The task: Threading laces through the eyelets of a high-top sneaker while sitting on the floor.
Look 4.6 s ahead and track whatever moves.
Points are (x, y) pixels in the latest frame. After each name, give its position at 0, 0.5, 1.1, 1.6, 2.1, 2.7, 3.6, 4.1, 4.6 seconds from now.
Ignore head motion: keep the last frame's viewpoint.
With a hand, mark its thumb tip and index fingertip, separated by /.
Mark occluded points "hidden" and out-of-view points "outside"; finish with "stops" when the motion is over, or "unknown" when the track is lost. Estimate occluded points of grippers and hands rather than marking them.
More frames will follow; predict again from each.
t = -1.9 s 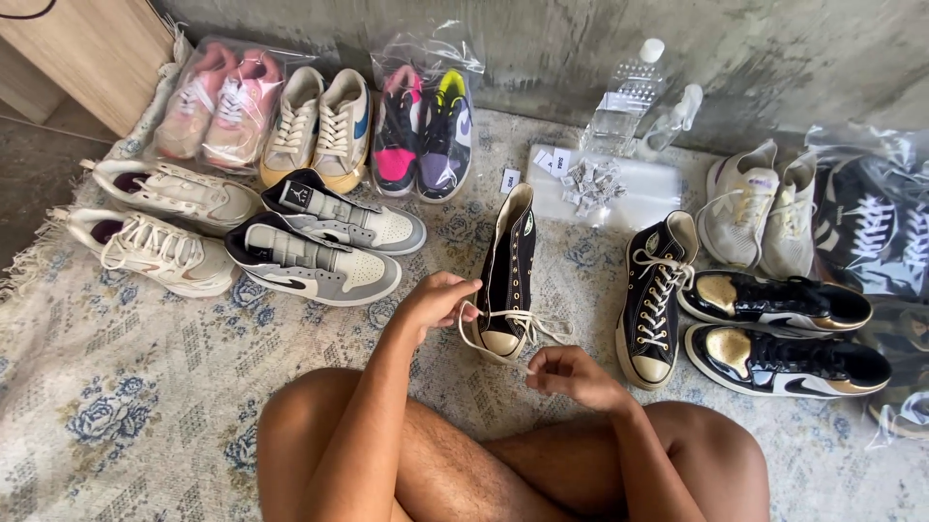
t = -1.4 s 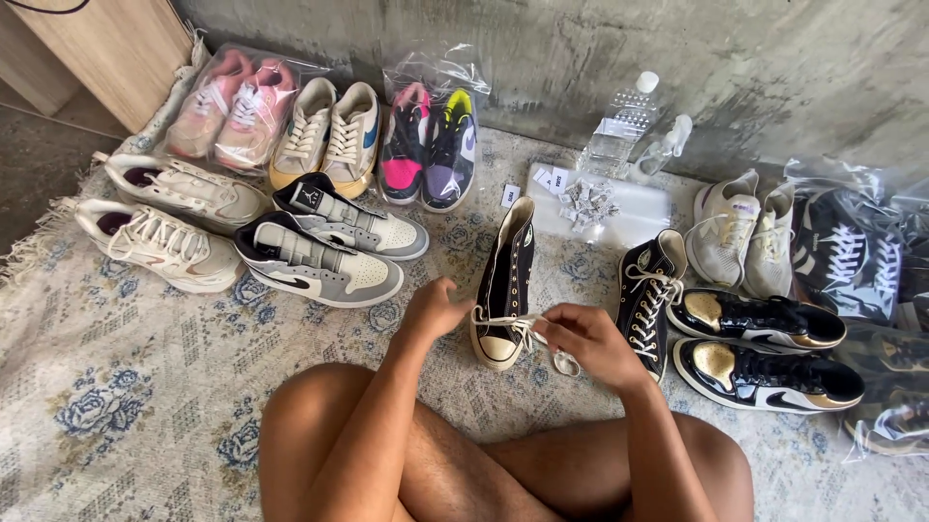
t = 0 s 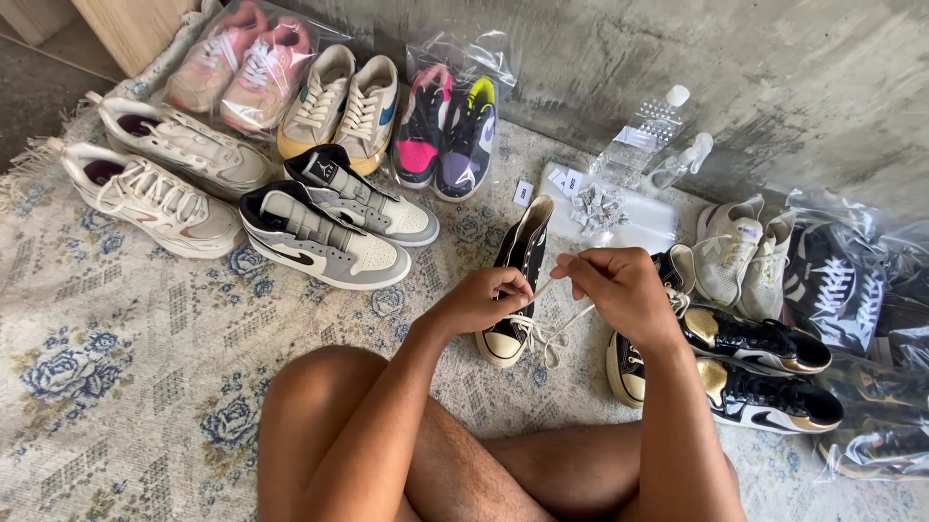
white shoelace: (541, 290) (542, 278) (544, 272) (547, 267) (540, 278) (530, 260) (520, 268) (533, 277) (535, 258)
left hand: (525, 303)/(529, 300) (522, 285)/(533, 282) (513, 297)/(520, 284) (527, 279)/(531, 279) (523, 269)/(526, 279) (493, 242)/(495, 261) (475, 266)/(476, 274) (532, 255)/(552, 264) (511, 247)/(510, 269)
right hand: (566, 262)/(559, 282) (565, 276)/(569, 276) (585, 260)/(585, 263) (583, 259)/(577, 275) (568, 284)/(565, 278) (568, 267)/(558, 283) (585, 245)/(569, 268) (561, 261)/(553, 276) (558, 265)/(549, 277)

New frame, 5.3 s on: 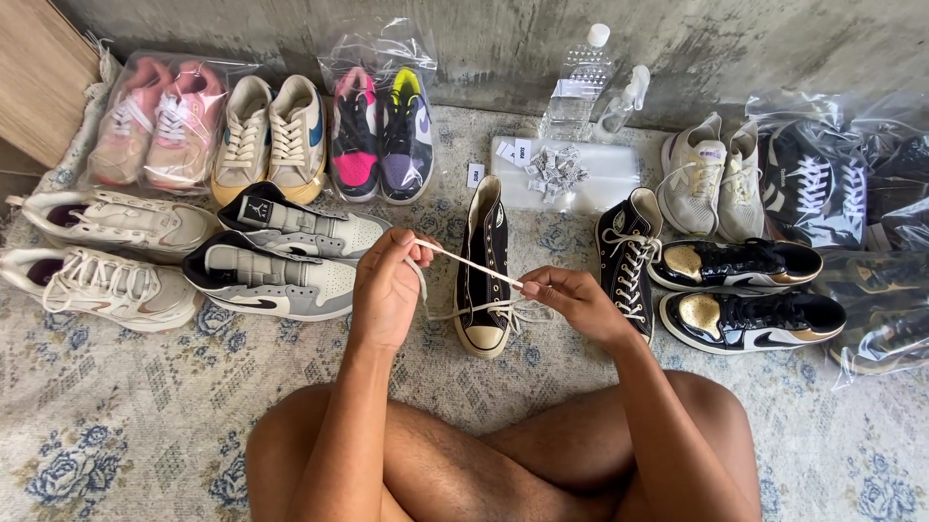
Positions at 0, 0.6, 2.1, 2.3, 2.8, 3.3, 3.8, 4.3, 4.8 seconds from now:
white shoelace: (472, 264) (479, 243) (466, 241) (472, 239) (489, 280) (480, 308) (453, 268) (462, 272) (448, 293)
left hand: (405, 233)/(411, 252) (392, 231)/(401, 250) (324, 234)/(326, 259) (327, 234)/(328, 258) (434, 256)/(419, 252) (473, 284)/(484, 296) (405, 254)/(406, 269) (379, 254)/(385, 267) (296, 269)/(299, 284)
right hand: (532, 288)/(528, 303) (558, 247)/(555, 260) (596, 228)/(602, 249) (600, 226)/(607, 245) (544, 240)/(550, 254) (490, 282)/(492, 294) (505, 276)/(505, 294) (541, 274)/(533, 296) (545, 302)/(541, 320)

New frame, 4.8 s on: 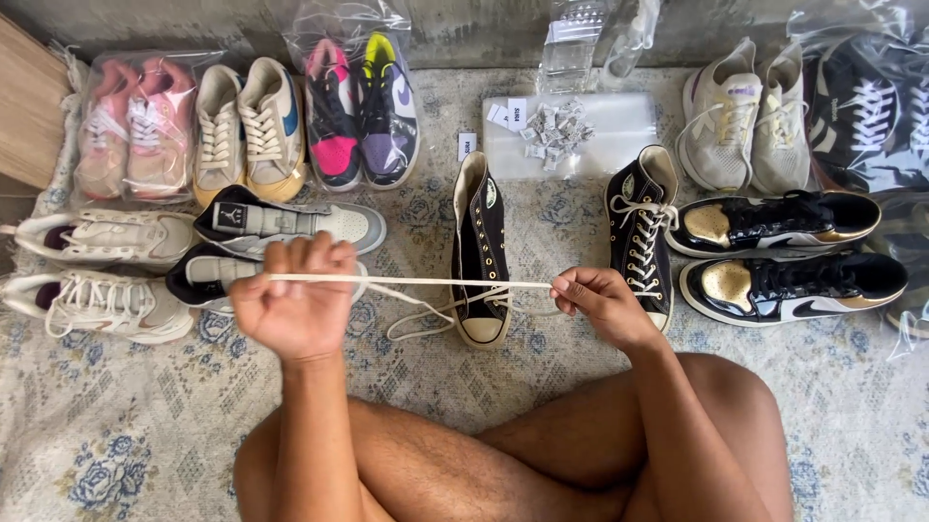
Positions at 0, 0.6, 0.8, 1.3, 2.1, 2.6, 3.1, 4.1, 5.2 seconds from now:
white shoelace: (443, 281) (433, 295) (449, 325) (492, 303) (486, 289) (481, 283) (486, 296) (479, 292) (477, 292)
left hand: (267, 277)/(275, 291) (245, 252)/(254, 256) (389, 273)/(397, 274) (474, 312)/(470, 300) (476, 275)/(475, 278) (465, 260)/(464, 261) (473, 268)/(474, 276) (466, 256)/(475, 281) (475, 250)/(483, 259)
right hand: (558, 278)/(554, 299) (526, 303)/(522, 309) (522, 317)/(529, 334) (517, 299)/(518, 317) (503, 304)/(506, 318) (503, 306)/(505, 316) (510, 301)/(505, 311) (498, 295)/(502, 297) (486, 318)/(487, 305)

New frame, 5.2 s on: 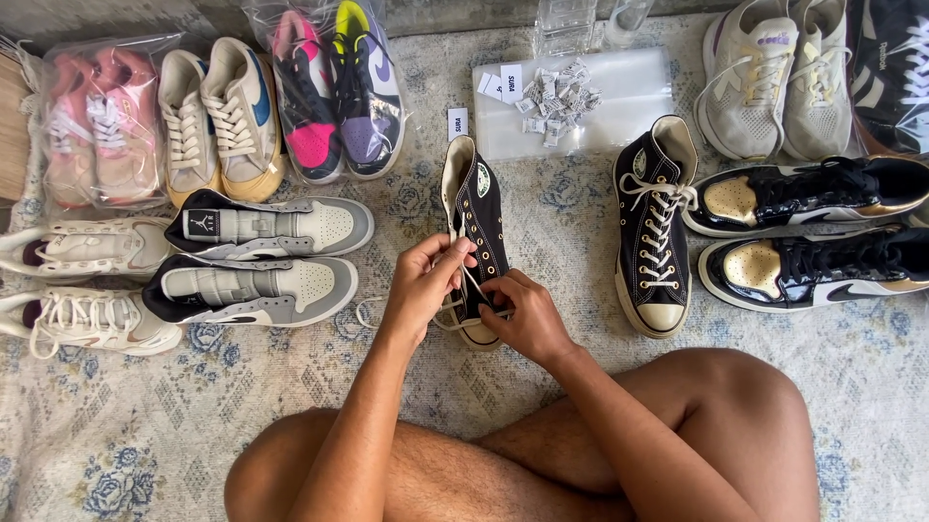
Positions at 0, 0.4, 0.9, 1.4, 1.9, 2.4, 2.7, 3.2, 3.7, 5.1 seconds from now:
white shoelace: (470, 283) (465, 280) (456, 278) (465, 260) (469, 253) (459, 270) (480, 274) (484, 264) (483, 278) (533, 310)
left hand: (463, 242)/(473, 249) (446, 237)/(458, 244) (424, 227)/(437, 229) (457, 249)/(475, 253) (470, 256)/(484, 259) (477, 269)/(452, 205) (456, 277)/(441, 253) (496, 301)/(474, 286) (479, 291)/(476, 296) (450, 262)/(453, 254)
right hand: (483, 307)/(485, 291) (487, 312)/(486, 291) (487, 313)/(485, 292) (455, 317)/(476, 287) (477, 296)/(482, 311) (495, 284)/(487, 289) (505, 275)/(495, 296) (500, 270)/(491, 284) (513, 307)/(529, 273) (717, 266)/(635, 222)

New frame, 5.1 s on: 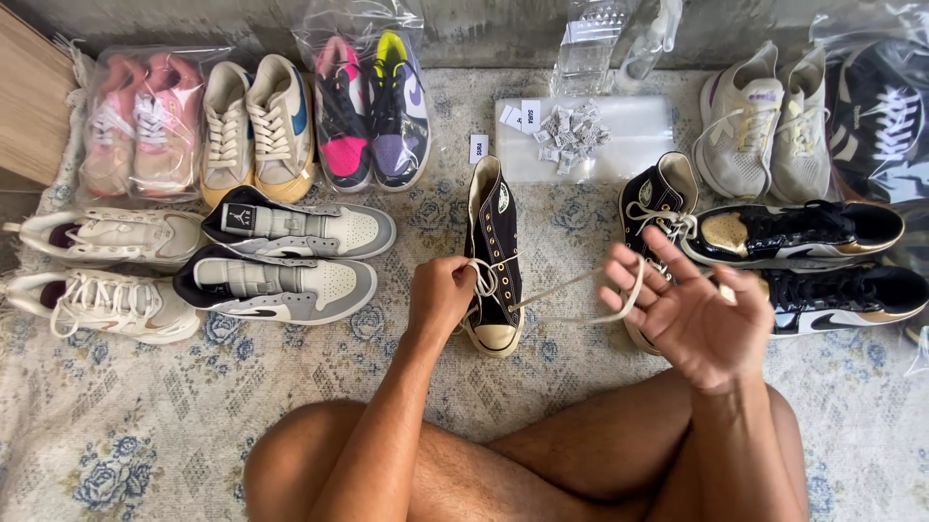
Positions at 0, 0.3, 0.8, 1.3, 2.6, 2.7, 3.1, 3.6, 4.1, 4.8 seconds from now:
black high-top canvas sneaker: (492, 258) (492, 258) (492, 258) (498, 257) (491, 258) (491, 255) (514, 243) (540, 229) (520, 233) (532, 237)
white shoelace: (566, 293) (583, 301) (509, 322) (495, 286) (538, 294) (538, 294) (538, 294) (538, 294) (538, 294) (528, 301)
left hand: (470, 273)/(472, 267) (467, 271)/(473, 276) (472, 272)/(473, 271) (475, 276)/(479, 281) (477, 278)/(462, 275) (470, 276)/(465, 271) (477, 264)/(474, 269) (536, 271)/(505, 242) (496, 272)/(493, 275) (505, 279)/(496, 280)
right hand: (717, 270)/(647, 233) (804, 259)/(719, 176) (554, 326)/(573, 307) (502, 302)/(506, 294) (487, 300)/(519, 269) (496, 295)/(522, 271) (545, 275)/(543, 260) (561, 296)/(557, 294) (532, 280)/(526, 276) (524, 303)/(530, 302)

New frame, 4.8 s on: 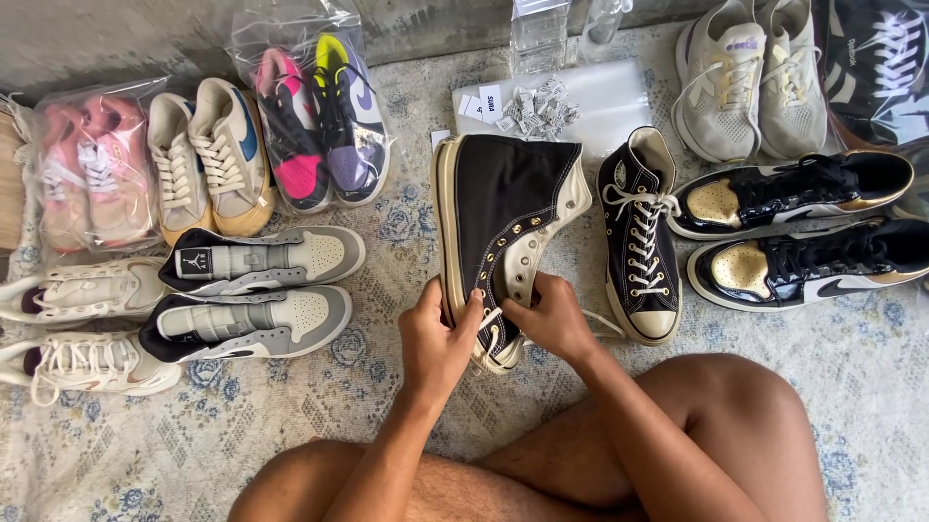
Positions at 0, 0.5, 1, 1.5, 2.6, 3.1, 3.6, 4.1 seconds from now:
black high-top canvas sneaker: (501, 244) (456, 228) (466, 237) (465, 237) (494, 270) (506, 266) (517, 257) (516, 253)
white shoelace: (493, 331) (510, 294) (513, 296) (532, 290) (522, 332) (522, 332) (522, 332) (513, 325)
left hand: (475, 295)/(467, 296) (445, 281)/(438, 281) (449, 282)/(442, 286) (446, 281)/(442, 285) (467, 297)/(456, 262) (462, 289)/(467, 281) (456, 305)/(469, 300) (473, 304)/(473, 304)
right hand: (504, 310)/(512, 307) (519, 303)/(515, 291) (536, 275)/(534, 291) (595, 225)/(580, 226) (492, 298)/(506, 260) (518, 276)/(532, 253) (519, 263)/(546, 244) (523, 263)/(549, 245)

